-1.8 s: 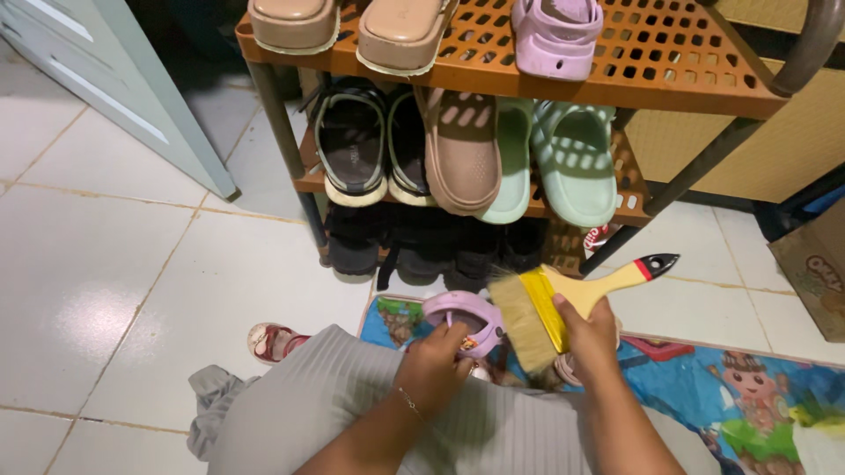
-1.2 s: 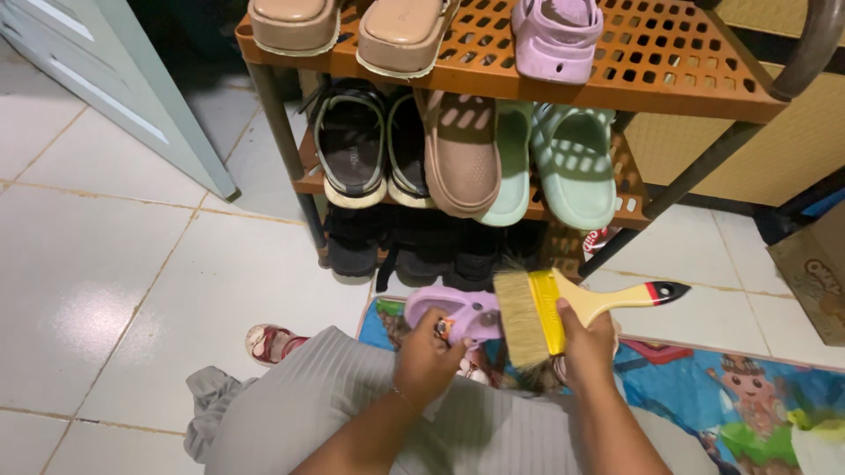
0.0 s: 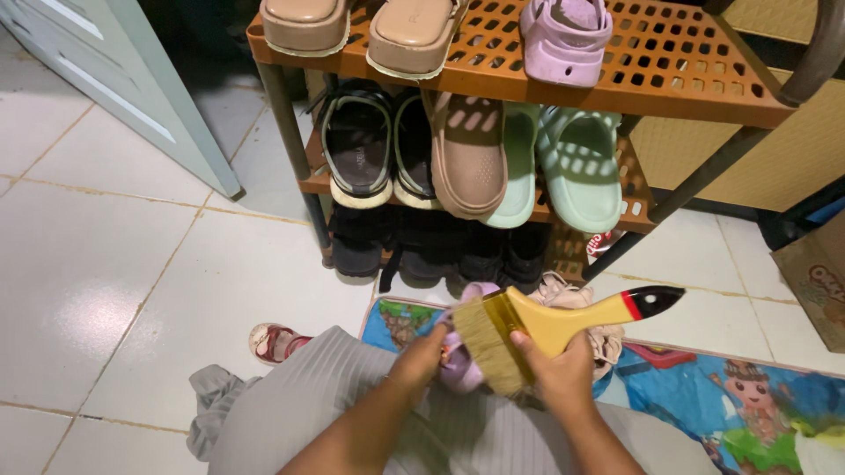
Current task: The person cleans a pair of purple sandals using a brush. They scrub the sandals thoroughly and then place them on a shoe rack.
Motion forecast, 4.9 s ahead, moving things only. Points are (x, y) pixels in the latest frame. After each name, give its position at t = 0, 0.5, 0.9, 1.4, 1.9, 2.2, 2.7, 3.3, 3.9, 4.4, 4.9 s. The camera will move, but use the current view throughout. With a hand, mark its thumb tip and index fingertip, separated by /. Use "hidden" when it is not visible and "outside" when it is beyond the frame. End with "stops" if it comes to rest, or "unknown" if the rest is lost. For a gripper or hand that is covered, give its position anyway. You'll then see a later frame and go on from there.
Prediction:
small purple sandal: (459, 348) (455, 369) (472, 348) (473, 341) (468, 335) (457, 327) (455, 334) (473, 355) (459, 344) (459, 335) (458, 324)
wide yellow-handled paintbrush: (547, 325) (531, 349) (588, 320) (588, 313) (575, 315) (548, 330) (546, 330) (541, 322) (565, 316) (507, 332) (507, 334)
left hand: (443, 325)/(450, 352) (445, 331)/(447, 353) (445, 323)/(438, 352) (446, 322)/(441, 353) (451, 328)/(436, 344) (471, 345)/(443, 347) (469, 348)/(441, 348) (467, 354)/(440, 354) (450, 357)/(433, 334) (466, 363)/(455, 324) (470, 346)/(453, 320)
right hand: (519, 334)/(540, 316) (501, 357)/(520, 339) (554, 319)/(574, 307) (559, 310)/(579, 305) (546, 316)/(569, 304) (524, 339)/(549, 320) (522, 338)/(548, 326) (524, 335)/(553, 337) (542, 322)/(564, 306) (496, 350)/(508, 323) (496, 353)/(509, 329)

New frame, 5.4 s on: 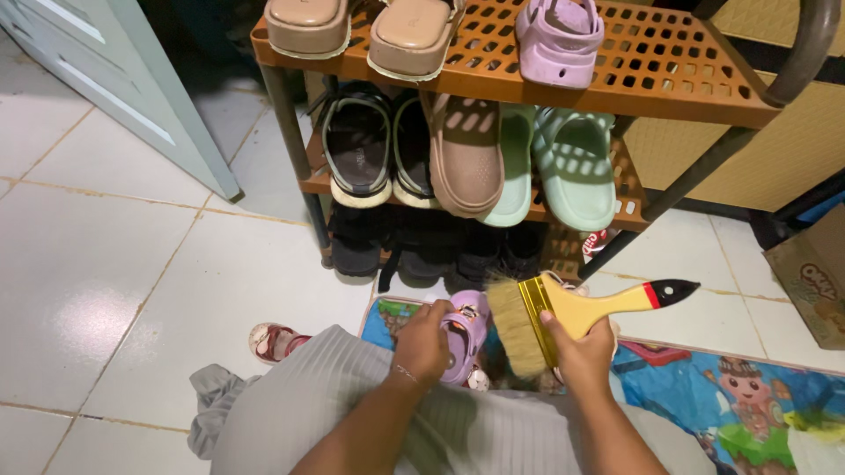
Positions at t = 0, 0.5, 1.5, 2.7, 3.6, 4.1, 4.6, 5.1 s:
small purple sandal: (462, 336) (474, 348) (449, 364) (443, 324) (464, 331) (456, 309) (442, 329) (457, 329)
wide yellow-handled paintbrush: (570, 313) (571, 313) (512, 335) (538, 319) (560, 317) (533, 328) (541, 332) (585, 324)
left hand: (441, 333)/(450, 312) (451, 340)/(467, 333) (457, 350)/(439, 358) (461, 340)/(447, 334) (468, 338)/(460, 329) (452, 326)/(449, 316) (441, 319)/(442, 315) (447, 328)/(447, 319)
right hand: (548, 314)/(570, 304) (548, 313)/(570, 300) (497, 352)/(510, 319) (522, 331)/(540, 321) (535, 319)/(554, 305) (511, 338)/(533, 327) (518, 341)/(536, 324) (554, 327)/(574, 316)

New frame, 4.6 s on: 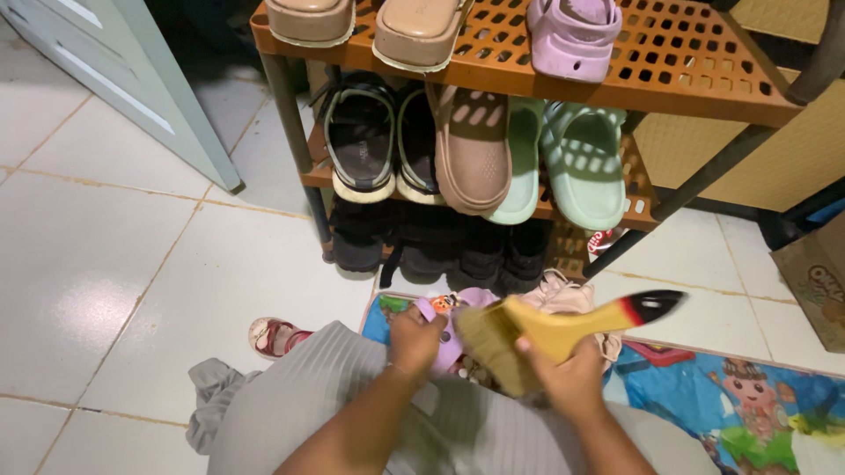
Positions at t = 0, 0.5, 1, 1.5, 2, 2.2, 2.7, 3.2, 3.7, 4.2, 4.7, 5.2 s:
small purple sandal: (446, 326) (462, 327) (465, 320) (471, 329) (469, 332) (472, 336) (469, 333) (466, 339) (468, 338) (469, 337) (470, 337) (446, 316)
wide yellow-handled paintbrush: (548, 332) (593, 325) (581, 318) (606, 312) (587, 310) (555, 322) (558, 318) (551, 314) (556, 314) (556, 311) (556, 313) (529, 324)
left hand: (446, 316)/(446, 312) (452, 325)/(452, 316) (460, 323)/(455, 312) (468, 338)/(468, 321) (462, 342)/(468, 328) (465, 345)/(467, 337) (464, 340)/(470, 324) (473, 341)/(474, 327) (471, 344)/(472, 331) (473, 346)/(474, 332) (474, 347)/(473, 334) (452, 326)/(451, 315)
right hand: (525, 341)/(543, 323) (562, 327)/(582, 317) (561, 318)/(582, 303) (582, 309)/(606, 295) (560, 314)/(589, 307) (531, 328)/(556, 309) (538, 324)/(560, 305) (529, 318)/(553, 304) (533, 318)/(556, 303) (532, 316)/(559, 297) (529, 317)/(551, 302) (511, 335)/(532, 312)

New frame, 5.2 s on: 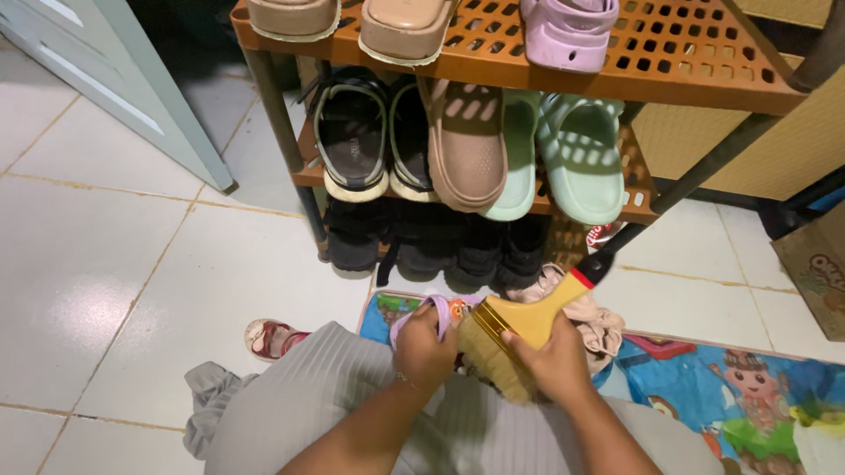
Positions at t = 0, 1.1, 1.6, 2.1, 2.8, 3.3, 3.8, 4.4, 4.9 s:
small purple sandal: (444, 314) (469, 336) (472, 353) (467, 343) (456, 342) (473, 326) (475, 332) (471, 332) (450, 325)
wide yellow-handled paintbrush: (528, 322) (547, 309) (567, 308) (520, 330) (526, 322) (573, 305) (575, 306) (580, 314) (556, 333)
left hand: (450, 325)/(449, 313) (468, 347)/(467, 336) (471, 367)/(470, 329) (458, 345)/(455, 318) (444, 365)/(437, 327) (447, 337)/(457, 323) (450, 338)/(458, 325) (444, 337)/(454, 324) (434, 333)/(438, 330)
right hand: (509, 332)/(531, 309) (528, 317)/(549, 298) (543, 313)/(573, 303) (508, 343)/(525, 315) (510, 334)/(524, 309) (549, 310)/(576, 296) (554, 316)/(578, 314) (551, 316)/(572, 301) (530, 340)/(544, 323)

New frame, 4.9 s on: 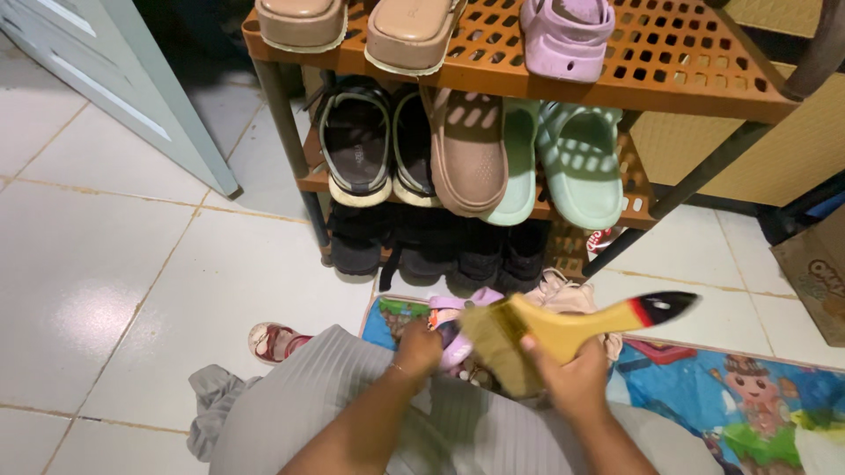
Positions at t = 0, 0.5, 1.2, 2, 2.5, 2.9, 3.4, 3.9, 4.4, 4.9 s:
small purple sandal: (452, 327) (453, 337) (462, 322) (464, 340) (453, 340) (459, 340) (467, 336) (475, 343) (484, 362) (476, 349)
wide yellow-handled paintbrush: (556, 332) (572, 332) (532, 349) (575, 314) (543, 328) (568, 332) (585, 316) (591, 307) (571, 314) (571, 313)
left hand: (436, 335)/(440, 332) (440, 334)/(441, 327) (440, 325)/(453, 327) (436, 340)/(440, 329) (439, 338)/(441, 325) (439, 339)/(442, 327) (434, 339)/(437, 324) (440, 342)/(450, 327) (450, 356)/(462, 337) (470, 367)/(463, 343)
right hand: (529, 340)/(544, 323) (540, 340)/(554, 320) (508, 362)/(522, 341) (548, 317)/(568, 307) (521, 338)/(537, 321) (539, 338)/(556, 321) (559, 319)/(583, 305) (563, 309)/(589, 295) (552, 320)/(571, 301) (551, 318)/(572, 300)

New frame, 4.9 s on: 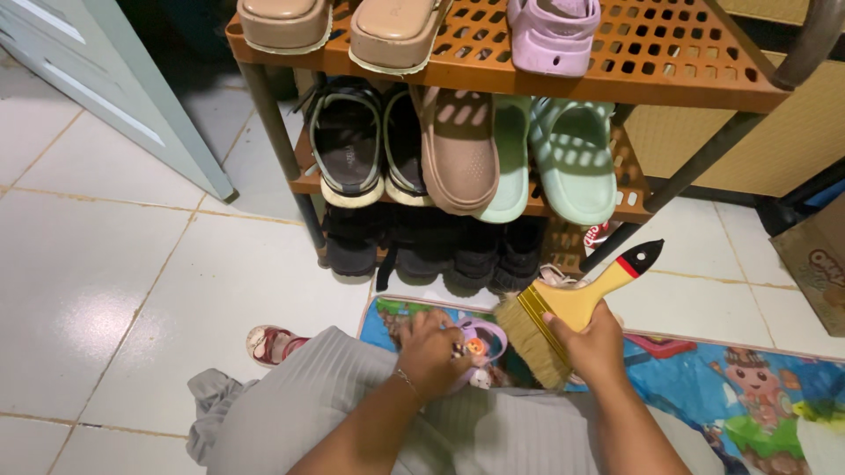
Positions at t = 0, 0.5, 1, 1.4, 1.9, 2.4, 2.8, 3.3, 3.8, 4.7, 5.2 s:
small purple sandal: (473, 347) (462, 335) (464, 319) (461, 325) (446, 316) (444, 326) (450, 326) (454, 335) (432, 321) (453, 337) (442, 322)
wide yellow-handled paintbrush: (568, 309) (573, 304) (579, 301) (564, 304) (589, 304) (541, 314) (565, 314) (548, 319) (537, 313) (550, 313) (554, 312)
left hand: (467, 365)/(460, 341) (466, 355)/(468, 340) (462, 333)/(458, 326) (464, 338)/(462, 334) (452, 341)/(457, 317) (456, 347)/(455, 339) (459, 340)/(456, 341) (455, 333)/(455, 334) (415, 306)/(425, 313) (432, 316)/(437, 321) (419, 305)/(425, 316)
right hand: (548, 315)/(569, 296) (551, 308)/(569, 295) (557, 303)/(581, 292) (540, 309)/(567, 293) (564, 305)/(584, 290) (519, 322)/(535, 305) (537, 318)/(551, 301) (525, 326)/(538, 308) (514, 318)/(532, 303) (523, 316)/(539, 300) (529, 316)/(545, 300)

